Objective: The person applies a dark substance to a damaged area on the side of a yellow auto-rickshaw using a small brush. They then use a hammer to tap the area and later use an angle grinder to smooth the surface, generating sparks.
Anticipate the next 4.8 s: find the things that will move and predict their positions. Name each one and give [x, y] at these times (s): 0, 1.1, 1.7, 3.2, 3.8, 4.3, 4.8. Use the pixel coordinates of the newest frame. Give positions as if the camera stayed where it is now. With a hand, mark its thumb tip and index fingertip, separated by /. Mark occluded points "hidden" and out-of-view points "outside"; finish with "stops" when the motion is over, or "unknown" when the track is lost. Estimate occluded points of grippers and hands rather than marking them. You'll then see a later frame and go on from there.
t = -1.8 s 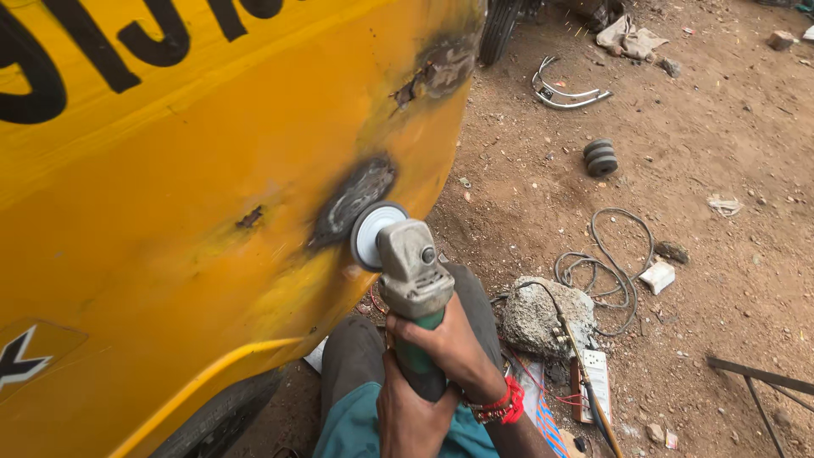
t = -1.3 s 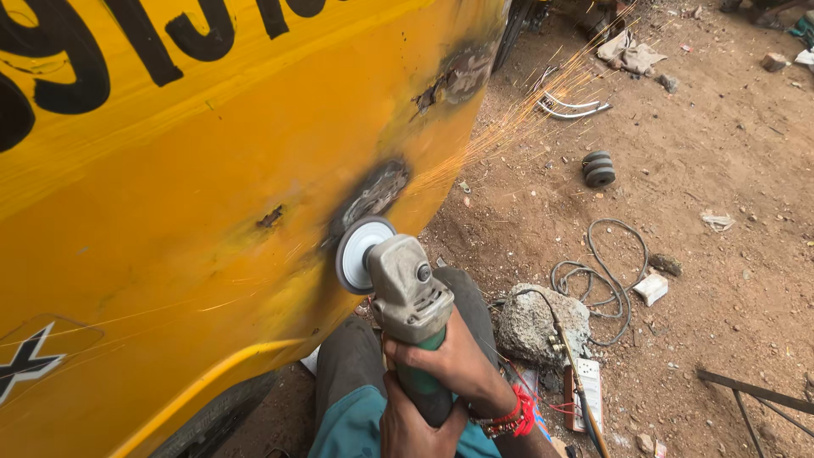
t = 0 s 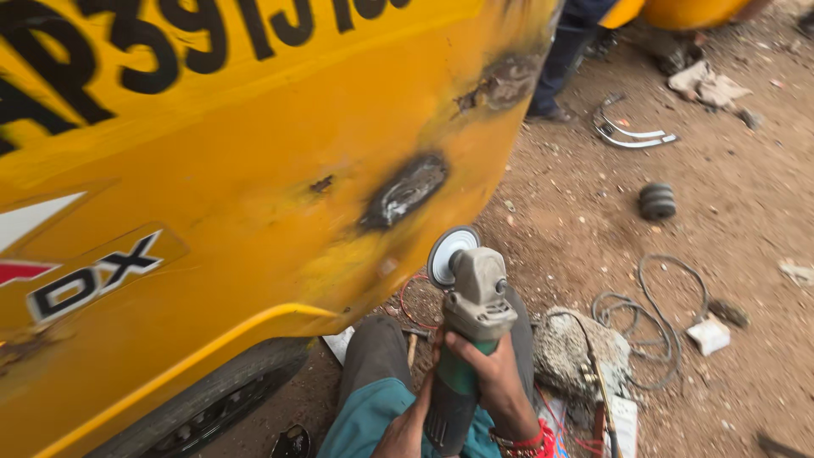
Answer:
gray and green angle grinder: [477, 309] [393, 286] [375, 300] [384, 324] [405, 311] [416, 307] [397, 288]
left hand: [450, 445]/[420, 364] [439, 383]/[376, 324] [436, 388]/[371, 327] [430, 385]/[368, 339] [439, 386]/[385, 334] [439, 392]/[397, 344] [448, 375]/[387, 317]
right hand: [447, 340]/[447, 314] [366, 337]/[367, 294] [356, 355]/[354, 316] [375, 359]/[376, 307] [382, 345]/[385, 305] [392, 343]/[395, 310] [373, 332]/[380, 295]

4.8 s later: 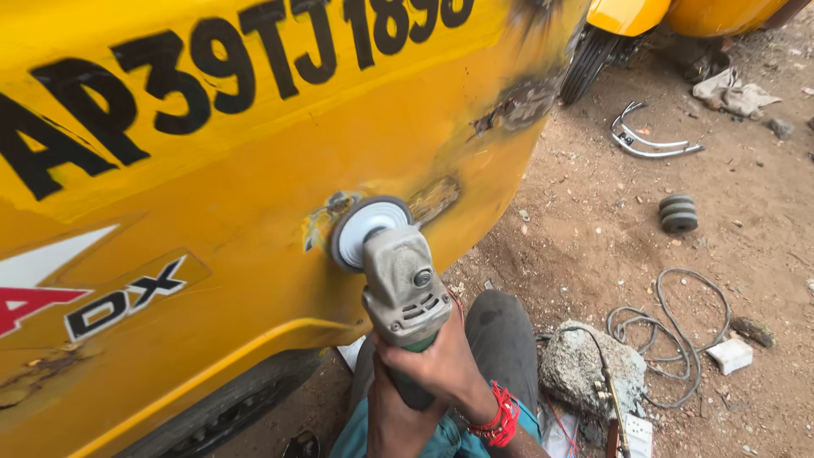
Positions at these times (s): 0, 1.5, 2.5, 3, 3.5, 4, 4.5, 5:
gray and green angle grinder: [406, 303] [492, 215] [490, 208] [520, 192] [529, 188] [521, 196] [538, 187] [532, 181]
left hand: [456, 391]/[396, 331] [502, 307]/[471, 256] [499, 298]/[468, 247] [519, 299]/[487, 240] [517, 292]/[493, 243] [507, 292]/[486, 246] [505, 292]/[488, 245] [523, 285]/[500, 233]
right hand: [381, 347]/[388, 310] [472, 234]/[485, 208] [464, 229]/[479, 201] [479, 216]/[491, 205] [496, 209]/[504, 198] [490, 216]/[496, 206] [500, 206]/[508, 201] [503, 200]/[514, 189]

